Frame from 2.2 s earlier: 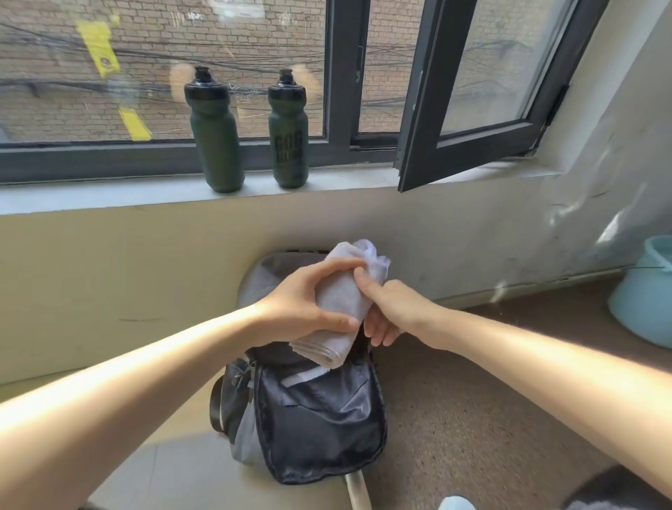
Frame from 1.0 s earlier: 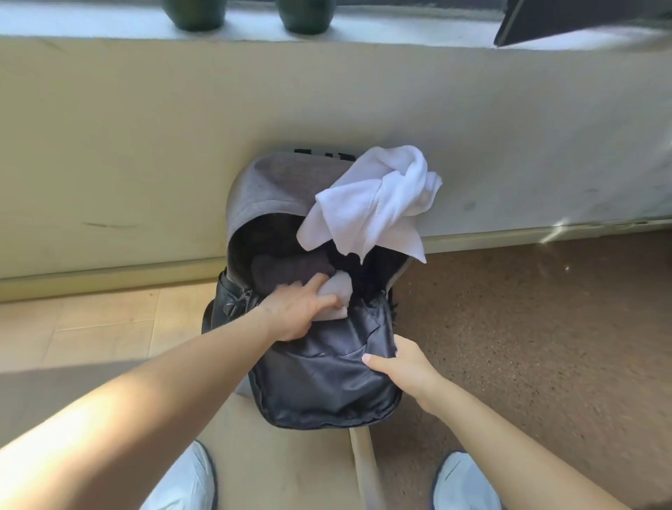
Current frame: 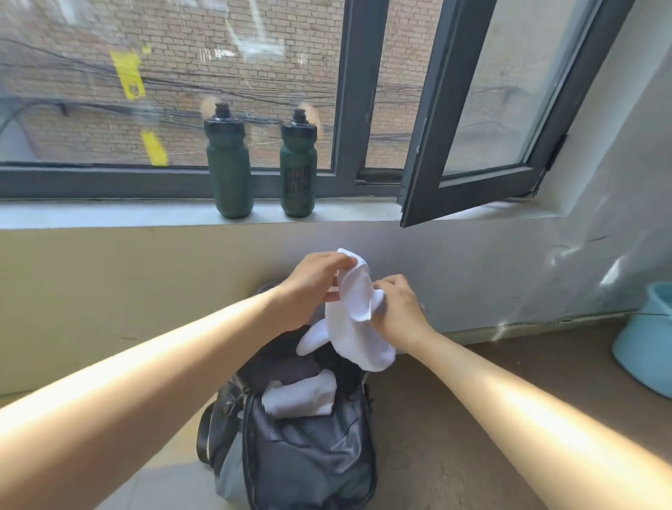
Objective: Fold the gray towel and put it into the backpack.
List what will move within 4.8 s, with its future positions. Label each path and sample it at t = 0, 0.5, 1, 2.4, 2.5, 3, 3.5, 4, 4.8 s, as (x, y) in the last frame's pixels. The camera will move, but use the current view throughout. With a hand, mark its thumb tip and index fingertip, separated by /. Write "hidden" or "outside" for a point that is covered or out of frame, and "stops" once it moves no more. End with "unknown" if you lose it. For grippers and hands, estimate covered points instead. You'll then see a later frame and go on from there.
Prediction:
white towel: (353, 315) (358, 326) (368, 377) (329, 339) (331, 331) (348, 346) (341, 357) (344, 370) (338, 371)
left hand: (352, 264)/(362, 274) (305, 254)/(329, 260) (359, 304)/(334, 236) (256, 290)/(231, 298) (248, 283)/(233, 296) (266, 284)/(257, 289) (351, 279)/(356, 285) (348, 302)/(368, 285) (351, 282)/(351, 266)
right hand: (366, 307)/(359, 301) (374, 256)/(362, 275) (356, 270)/(348, 286) (420, 292)/(435, 307) (422, 281)/(452, 297) (434, 296)/(437, 308) (366, 277)/(351, 271) (351, 295)/(354, 282) (351, 286)/(364, 291)

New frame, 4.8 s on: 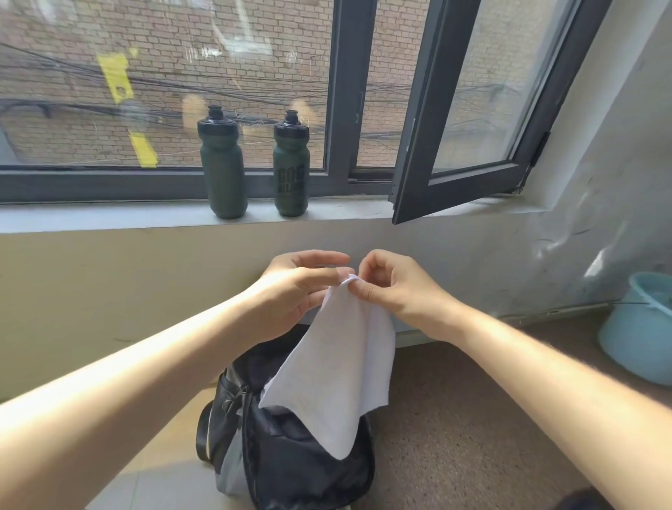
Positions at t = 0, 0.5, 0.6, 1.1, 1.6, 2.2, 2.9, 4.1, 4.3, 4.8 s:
white towel: (336, 363) (365, 342) (369, 336) (371, 332) (340, 303) (350, 333) (340, 351) (367, 305) (372, 301) (379, 311)
left hand: (346, 277)/(346, 262) (357, 316)/(354, 305) (353, 345)/(347, 335) (299, 321)/(277, 328) (279, 251)/(278, 268) (338, 262)/(327, 273) (360, 267)/(357, 278) (297, 349)/(308, 359) (295, 347)/(314, 354) (296, 286)/(299, 302)
right hand: (347, 281)/(359, 286) (374, 251)/(370, 260) (378, 244)/(376, 254) (423, 238)/(423, 248) (434, 271)/(431, 271) (379, 259)/(385, 269) (352, 283)/(354, 260) (414, 247)/(413, 240) (426, 248)/(426, 244) (451, 249)/(459, 263)

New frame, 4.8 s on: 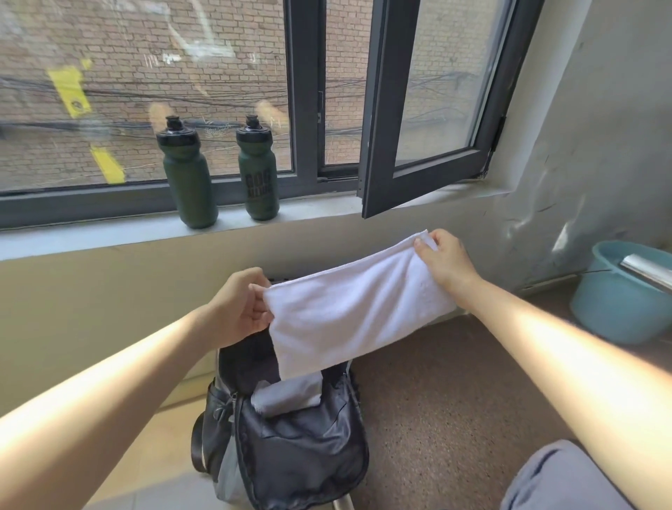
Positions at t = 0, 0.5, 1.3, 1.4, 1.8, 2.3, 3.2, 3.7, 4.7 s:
white towel: (355, 305) (351, 294) (328, 314) (325, 316) (335, 314) (334, 285) (353, 279) (341, 277) (332, 291)
left hand: (271, 289)/(275, 304) (278, 277)/(280, 284) (321, 267)/(313, 278) (319, 267)/(313, 279) (305, 265)/(317, 268) (333, 301)/(331, 280) (320, 318)/(344, 259) (331, 314)/(325, 252) (335, 285)/(345, 287)
right hand: (419, 238)/(427, 251) (423, 238)/(430, 253) (329, 258)/(335, 271) (314, 267)/(328, 275) (329, 285)/(336, 270) (351, 251)/(339, 249) (379, 234)/(342, 261) (356, 240)/(350, 250) (340, 249)/(336, 254)

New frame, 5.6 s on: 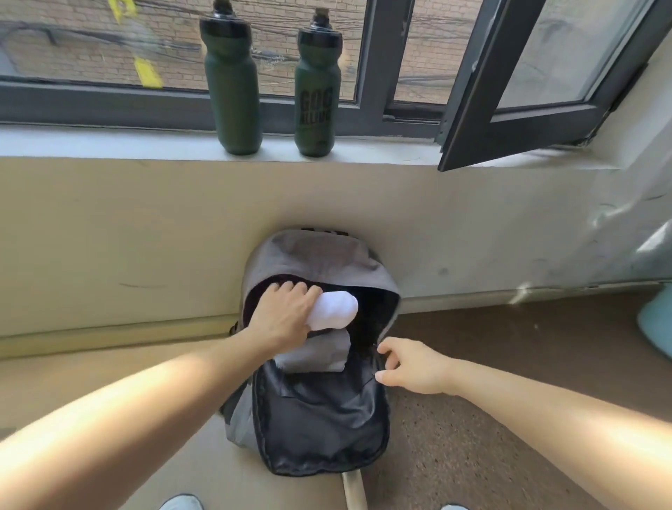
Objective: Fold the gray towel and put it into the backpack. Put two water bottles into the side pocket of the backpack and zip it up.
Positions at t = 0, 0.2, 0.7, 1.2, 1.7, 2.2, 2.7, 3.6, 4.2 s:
white towel: (328, 310) (316, 321) (316, 319) (310, 310) stops
gray and black backpack: (315, 355) (315, 355) (314, 349) (315, 344) (311, 337) (307, 310) (303, 273) (255, 359) (283, 346)
green water bottle with black lettering: (317, 87) (317, 87) (317, 87) (317, 87) (317, 87) (317, 87) (321, 100) (166, 254) (215, 265)
left hand: (303, 324)/(312, 295) (315, 352)/(307, 309) (309, 371)/(309, 312) (304, 349)/(311, 330) (278, 259)/(269, 268) (267, 261)/(255, 246) (262, 243)/(264, 236) (168, 269)/(149, 240) (220, 283)/(199, 250)
right hand: (375, 373)/(378, 348) (374, 390)/(379, 370) (350, 419)/(374, 406) (372, 320)/(368, 321) (357, 263)/(359, 263) (329, 203)/(343, 191) (290, 74)/(323, 64) (213, 306)/(207, 282) (279, 315)/(283, 318)

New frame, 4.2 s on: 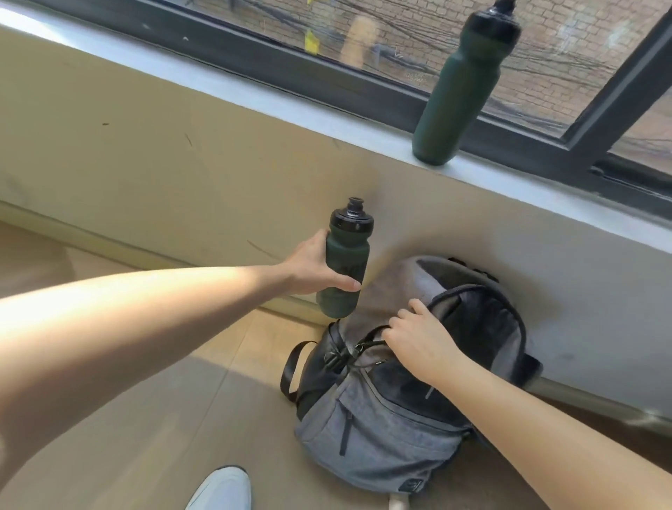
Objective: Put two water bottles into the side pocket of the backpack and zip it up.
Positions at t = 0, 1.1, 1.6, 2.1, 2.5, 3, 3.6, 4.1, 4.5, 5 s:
gray and black backpack: (404, 379) (410, 374) (411, 372) (407, 377) (408, 382) (416, 385) (441, 422) (429, 417) (433, 422) (462, 429)
green water bottle with black lettering: (345, 260) (388, 288) (399, 290) (378, 318) (371, 331) (391, 355) (416, 475) outside outside outside
left hand: (359, 285)/(343, 242) (327, 340)/(340, 325) (317, 354)/(327, 347) (304, 356)/(315, 349) (320, 343)/(314, 339) (337, 355)/(333, 358) (332, 412)/(323, 427) (322, 438)/(327, 442) (324, 442)/(330, 440) (364, 411)/(364, 417)
right hand: (395, 338)/(395, 341) (367, 274)/(387, 261) (382, 270)/(407, 261) (373, 302)/(394, 297) (362, 326)/(374, 307) (378, 339)/(393, 320) (387, 438)/(417, 407) (385, 447)/(423, 425) (384, 450)/(427, 435) (403, 448)/(460, 429)

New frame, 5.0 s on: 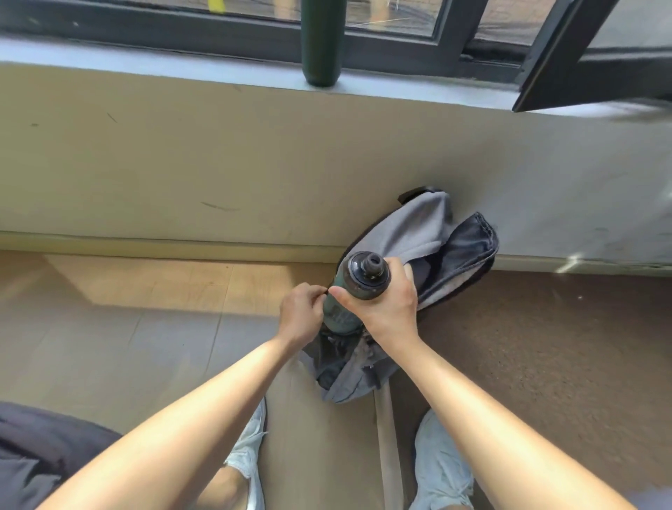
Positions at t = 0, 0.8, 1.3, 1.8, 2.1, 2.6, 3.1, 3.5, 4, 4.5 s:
gray and black backpack: (397, 289) (383, 300) (386, 304) (384, 307) (389, 303) (396, 299) stops
green water bottle with black lettering: (354, 293) (335, 312) (313, 308) (320, 317) (327, 304) (333, 290) (336, 301) (329, 306) (336, 300) (336, 301)
left hand: (319, 294)/(323, 301) (342, 330)/(340, 280) (333, 306)/(303, 278) (322, 339)/(329, 297) (345, 297)/(319, 273) (354, 299)/(331, 270) (348, 324)/(342, 283) (340, 329)/(332, 292) (359, 294)/(331, 282) (351, 304)/(335, 287)
right hand: (331, 292)/(373, 273) (362, 258)/(366, 271) (382, 254)/(375, 277) (374, 248)/(385, 274) (379, 234)/(385, 266) (386, 225)/(398, 258) (385, 225)/(396, 259) (379, 228)/(401, 263) (385, 224)/(405, 259) (383, 222)/(403, 257)

